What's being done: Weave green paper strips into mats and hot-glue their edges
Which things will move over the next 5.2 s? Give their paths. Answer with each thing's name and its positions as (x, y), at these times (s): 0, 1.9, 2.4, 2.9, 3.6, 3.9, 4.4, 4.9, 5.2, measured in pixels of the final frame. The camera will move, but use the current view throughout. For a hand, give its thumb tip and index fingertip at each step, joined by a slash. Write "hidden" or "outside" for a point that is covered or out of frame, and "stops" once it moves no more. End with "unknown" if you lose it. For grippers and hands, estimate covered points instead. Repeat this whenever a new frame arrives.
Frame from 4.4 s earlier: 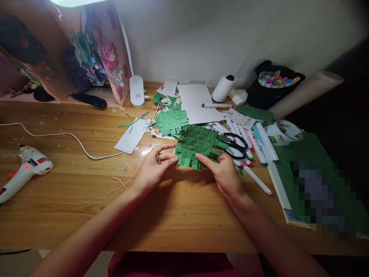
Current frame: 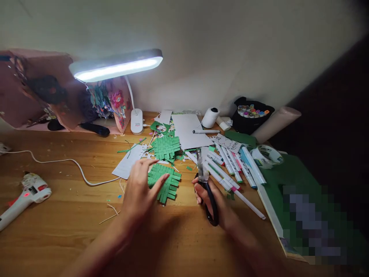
green woven paper mat: (164, 182) (161, 180) (161, 180) (162, 178) (164, 174) (161, 172) (169, 182) stops
black-handled scissors: (205, 190) (219, 167) (219, 167) (217, 167) (218, 193) (199, 218) (199, 226) (199, 226) (198, 223)
right hand: (194, 184)/(193, 185) (292, 157)/(289, 160) (282, 158)/(277, 160) (218, 174)/(222, 170) (213, 179)/(206, 192) (199, 200)/(175, 226) (202, 207)/(177, 233) (201, 214)/(182, 234) (197, 214)/(186, 232)

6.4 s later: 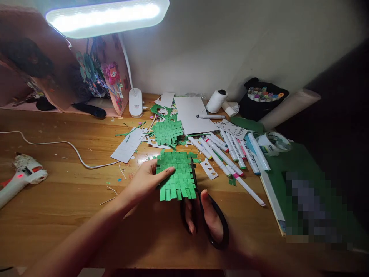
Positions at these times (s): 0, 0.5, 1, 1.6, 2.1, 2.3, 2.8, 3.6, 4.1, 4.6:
green woven paper mat: (176, 175) (178, 176) (178, 176) (181, 175) (162, 151) (169, 158) (169, 160) (170, 162) stops
black-handled scissors: (199, 203) (199, 202) (199, 199) (214, 176) (197, 207) stops
left hand: (178, 168)/(177, 166) (180, 170)/(178, 168) (179, 167)/(177, 171) (178, 174)/(175, 171) (164, 154)/(160, 150) (169, 159)/(164, 152) (172, 161)/(167, 155) (174, 163)/(170, 160) (173, 164)/(169, 157) (177, 165)/(171, 161)
right hand: (206, 193)/(191, 228) (205, 189)/(191, 226) (198, 186)/(193, 221) (199, 171)/(199, 175) (200, 194)/(180, 215) (199, 193)/(181, 212) (196, 193)/(182, 212) (198, 189)/(183, 209) (199, 190)/(180, 212) (200, 193)/(180, 211)

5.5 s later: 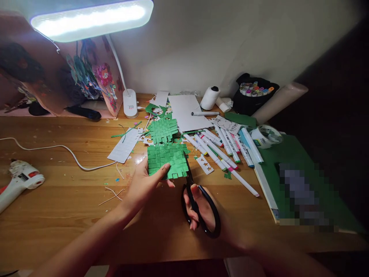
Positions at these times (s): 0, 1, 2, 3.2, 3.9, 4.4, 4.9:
green woven paper mat: (168, 161) (175, 167) (179, 175) (167, 164) (217, 205) (305, 146) hidden
black-handled scissors: (194, 197) (198, 196) (211, 169) (203, 170) stops
left hand: (173, 163)/(167, 163) (180, 171)/(174, 167) (185, 181)/(181, 171) (171, 164)/(163, 168) (201, 215)/(201, 200) (189, 189)/(188, 186) (179, 172)/(180, 170)
right hand: (192, 184)/(182, 202) (201, 182)/(184, 205) (194, 166)/(198, 172) (295, 179)/(294, 169) (234, 203)/(233, 197) (313, 144)/(309, 144) unknown

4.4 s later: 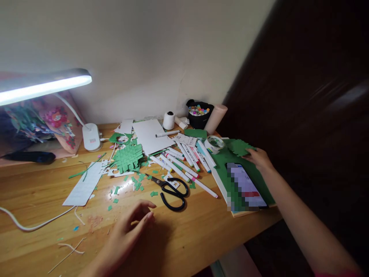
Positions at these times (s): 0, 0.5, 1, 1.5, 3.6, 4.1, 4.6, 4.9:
green woven paper mat: (128, 157) (128, 157) (127, 156) (93, 159) (139, 213) stops
black-handled scissors: (170, 190) (170, 190) (166, 192) (174, 187) (192, 158) stops
white hot glue gun with orange trigger: outside outside outside outside outside outside outside (57, 255)
left hand: (153, 214)/(155, 211) (142, 200)/(146, 197) (134, 160)/(137, 157) (84, 173)/(95, 166) (86, 257)/(90, 237) outside outside outside

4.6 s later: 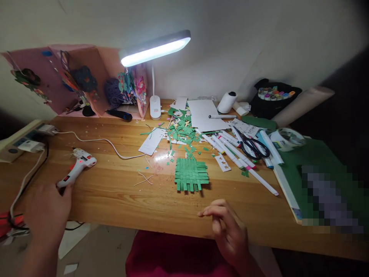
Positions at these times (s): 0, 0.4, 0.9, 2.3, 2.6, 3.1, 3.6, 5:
green woven paper mat: (191, 174) (191, 174) (191, 174) (193, 165) stops
white hot glue gun with orange trigger: (79, 165) (142, 175) (257, 212) (259, 180) (227, 181) (220, 191) (214, 188) (230, 188)
left hand: (79, 182)/(66, 191) (135, 207)/(124, 205) (203, 211)/(205, 201) (183, 168)/(186, 173) (189, 184)/(187, 172) (187, 165)/(183, 168) (187, 164)/(184, 167) (186, 168)/(186, 174)
right hand: (212, 216)/(205, 219) (184, 237)/(172, 222) (234, 212)/(220, 212) (240, 187)/(235, 176) (216, 192)/(209, 185) (211, 205)/(206, 201) (209, 201)/(209, 213) (218, 201)/(208, 195)

